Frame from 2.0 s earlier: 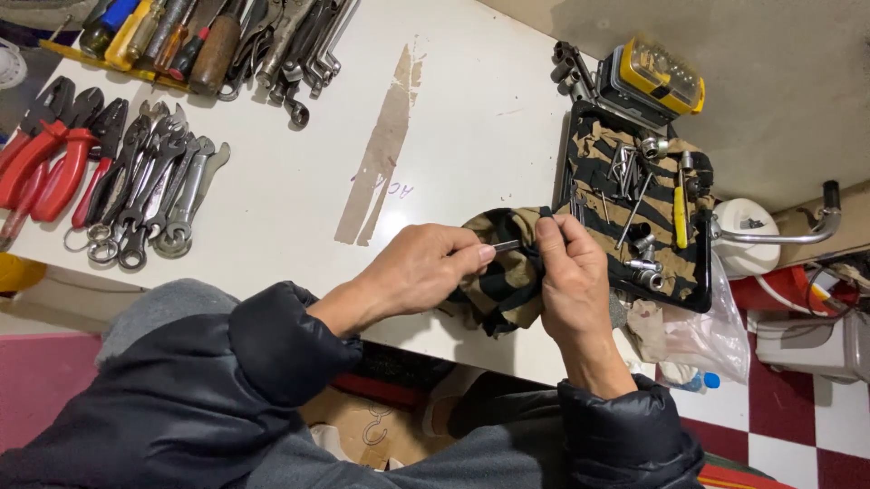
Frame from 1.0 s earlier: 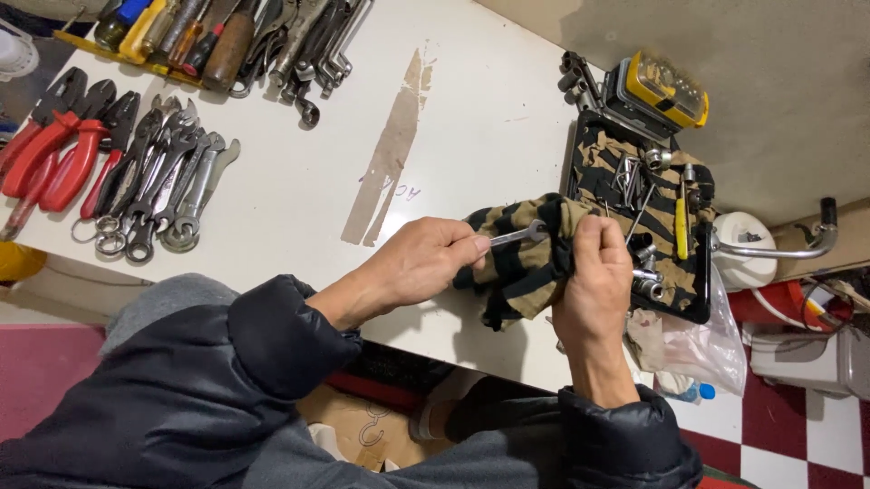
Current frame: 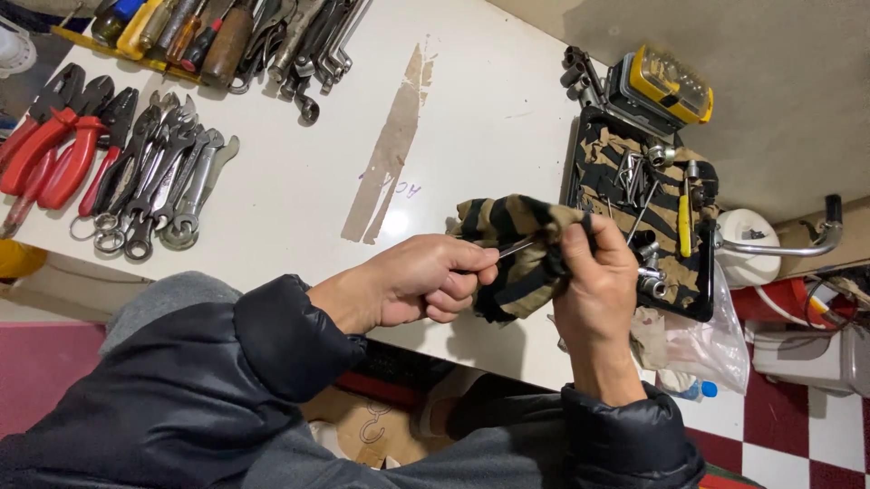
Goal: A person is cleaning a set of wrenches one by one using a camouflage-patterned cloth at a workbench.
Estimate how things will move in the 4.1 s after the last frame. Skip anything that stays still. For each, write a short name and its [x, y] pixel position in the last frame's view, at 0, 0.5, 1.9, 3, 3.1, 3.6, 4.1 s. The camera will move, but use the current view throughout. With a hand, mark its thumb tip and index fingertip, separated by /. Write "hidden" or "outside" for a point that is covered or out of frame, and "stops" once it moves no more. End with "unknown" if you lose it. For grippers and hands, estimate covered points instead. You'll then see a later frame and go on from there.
small silver wrench: [511, 250] [516, 251] [509, 243] [500, 223] [499, 229] [502, 244] [504, 236]
camouflage cleaning cloth: [521, 255] [519, 259] [522, 241] [503, 251] [490, 252] [506, 248] [506, 241]
left hand: [489, 256]/[487, 278] [494, 258]/[491, 285] [468, 255]/[466, 272] [472, 243]/[466, 260] [476, 245]/[467, 260] [468, 260]/[470, 268] [472, 253]/[471, 263]
right hand: [566, 220]/[561, 213] [581, 219]/[573, 212] [578, 213]/[573, 209] [538, 226]/[535, 212] [517, 229]/[513, 216] [545, 214]/[550, 210] [542, 218]/[553, 208]

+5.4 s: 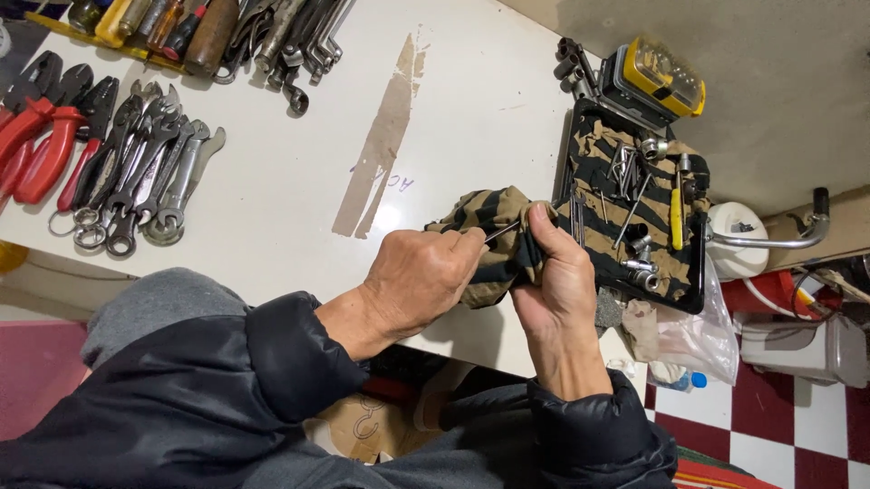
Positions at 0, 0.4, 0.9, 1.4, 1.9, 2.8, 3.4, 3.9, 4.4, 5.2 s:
small silver wrench: [500, 232] [506, 235] [527, 212] [504, 241] [504, 239] [506, 247] [505, 247] [504, 239] [522, 213] [492, 218]
camouflage cleaning cloth: [495, 242] [504, 242] [483, 247] [501, 250] [500, 249] [498, 250] [500, 250] [499, 249] [482, 266] [519, 256]
left hand: [473, 248]/[467, 256] [467, 255]/[462, 266] [467, 248]/[452, 265] [468, 257]/[454, 278] [471, 254]/[457, 277] [492, 264]/[483, 301] [490, 266]/[490, 292] [481, 243]/[483, 264] [482, 229]/[481, 257] [472, 226]/[474, 252]
right hand: [533, 206]/[521, 214] [550, 208]/[539, 206] [503, 227]/[500, 226] [549, 220]/[534, 223] [546, 217]/[533, 221] [540, 217]/[526, 219] [537, 213]/[527, 222] [540, 217]/[522, 223] [503, 233]/[497, 236] [585, 214]/[570, 224]

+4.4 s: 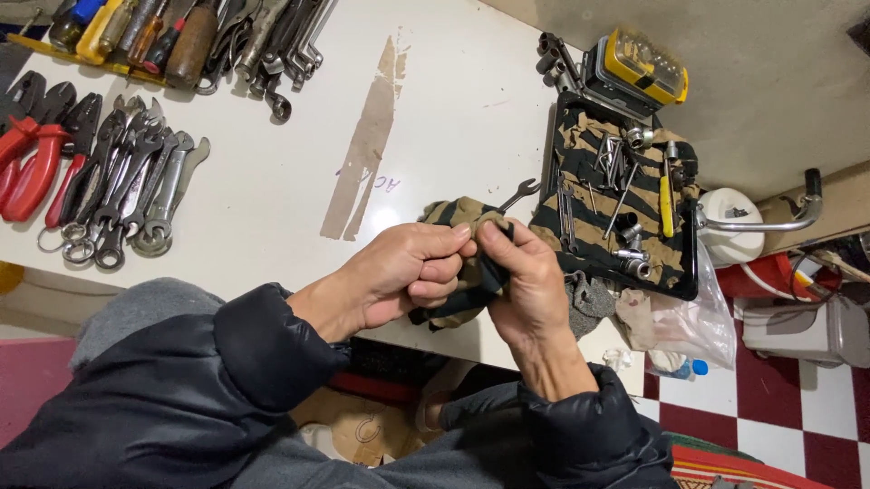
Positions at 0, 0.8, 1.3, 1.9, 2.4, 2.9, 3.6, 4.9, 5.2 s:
small silver wrench: [506, 205] [477, 212] [474, 243] [473, 246] [481, 240] [487, 244] [482, 239] stops
camouflage cleaning cloth: [470, 261] [505, 248] [483, 262] [484, 258] [494, 251] [489, 267] [483, 261] stops
left hand: [467, 224]/[467, 251] [458, 221]/[461, 246] [463, 245]/[458, 268] [460, 249]/[457, 273] [463, 244]/[461, 269] [470, 249]/[470, 274] stops
right hand: [489, 227]/[484, 230] [567, 204]/[553, 214] [489, 237]/[492, 230] [489, 247]/[489, 237] [538, 204]/[534, 191] [515, 208]/[509, 195] [520, 207]/[513, 195] [494, 233]/[491, 217] [500, 225]/[500, 208]

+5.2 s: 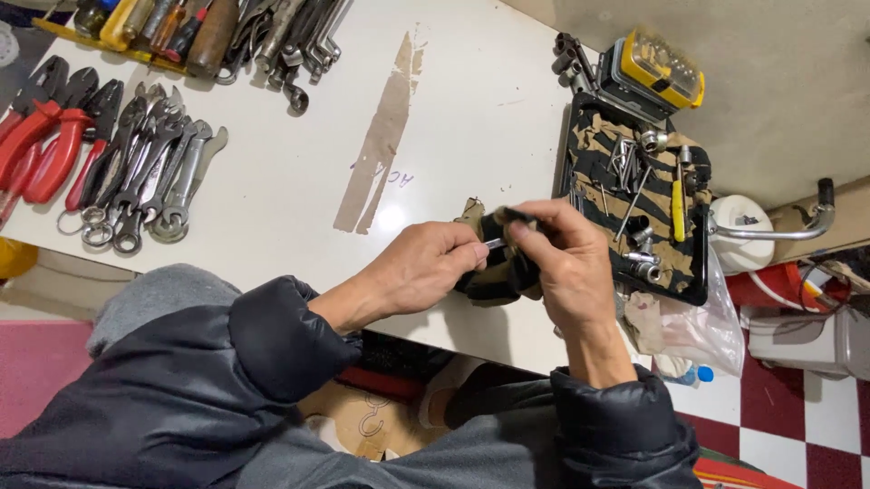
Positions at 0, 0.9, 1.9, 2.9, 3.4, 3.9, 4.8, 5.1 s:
small silver wrench: [492, 244] [490, 233] [481, 232] [490, 220] [486, 230] [493, 226] [495, 235] [489, 235]
camouflage cleaning cloth: [498, 261] [490, 249] [487, 243] [507, 247] [490, 232] [525, 225] [491, 264] [528, 222]
left hand: [479, 245]/[480, 269] [477, 235]/[482, 264] [471, 235]/[453, 259] [481, 235]/[479, 256] stops
right hand: [512, 226]/[513, 210] [513, 218]/[512, 205] [501, 215]/[506, 200] [550, 198]/[541, 197] [519, 215]/[513, 200] [578, 189]/[568, 178] [520, 208]/[510, 213] [586, 180]/[561, 204]

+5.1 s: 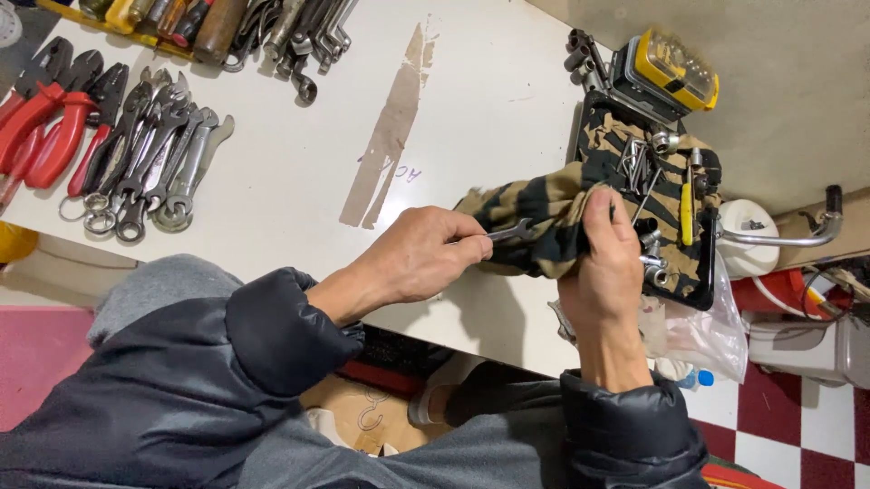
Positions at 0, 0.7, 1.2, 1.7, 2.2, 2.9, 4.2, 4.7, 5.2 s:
small silver wrench: [500, 235] [508, 236] [493, 247] [517, 231] [505, 225] [512, 214] [509, 217] [502, 208] [507, 218]
camouflage cleaning cloth: [541, 223] [509, 255] [493, 274] [530, 234] [508, 243] [516, 235] [516, 239] [538, 215] [510, 238]
left hand: [482, 240]/[488, 257] [492, 237]/[497, 259] [480, 248]/[477, 266] [499, 234]/[500, 254] [494, 223]/[497, 241] [494, 212]/[498, 228] [492, 220]/[499, 240] [486, 208]/[492, 230] [492, 220]/[501, 243]
right hand: [602, 183]/[576, 206] [514, 215]/[506, 207] [508, 232]/[503, 228] [575, 189]/[561, 194] [519, 212]/[521, 189] [559, 197]/[560, 178] [539, 206]/[538, 190] [581, 188]/[571, 178] [545, 196]/[534, 190]

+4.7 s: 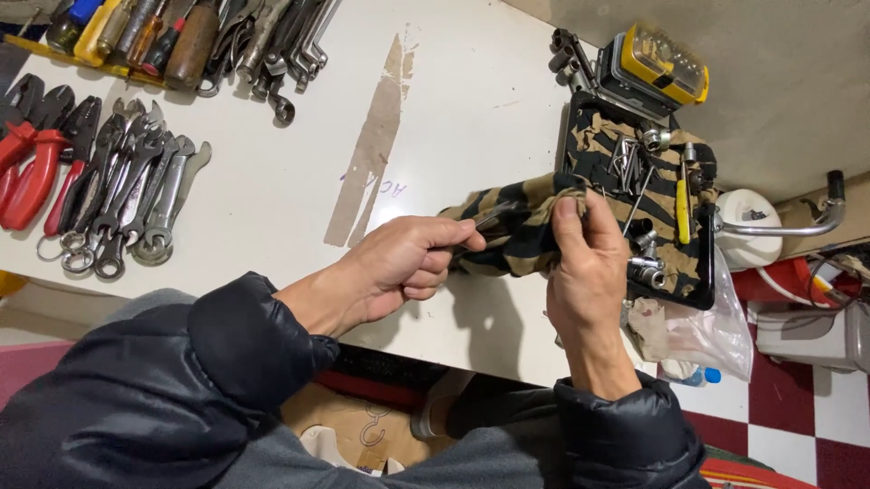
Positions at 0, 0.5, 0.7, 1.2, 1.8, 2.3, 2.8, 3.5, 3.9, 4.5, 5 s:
small silver wrench: [485, 224] [491, 234] [488, 234] [491, 235] [497, 235] [482, 225] [464, 252] [482, 237] [468, 248] [494, 237] [487, 249]
camouflage cleaning cloth: [523, 228] [496, 253] [492, 249] [501, 245] [517, 252] [473, 272] [473, 268] [488, 258] [484, 263] [514, 256] [495, 267]
left hand: [469, 225]/[477, 246] [476, 237]/[486, 260] [473, 238]/[484, 261] [476, 239]/[486, 267] [465, 247]/[479, 274] [459, 220]/[464, 267] [457, 202]/[466, 279] [469, 217]/[464, 284] [455, 217]/[463, 275] [466, 232]/[462, 280] [473, 239]/[466, 284]
right hand: [566, 199]/[554, 189] [529, 208]/[518, 202] [517, 217]/[510, 206] [518, 222]/[523, 207] [556, 204]/[558, 198] [487, 236]/[486, 209] [487, 238]/[481, 230] [521, 223]/[518, 210] [519, 225]/[512, 216] [565, 210]/[566, 201] [516, 219]/[507, 210]

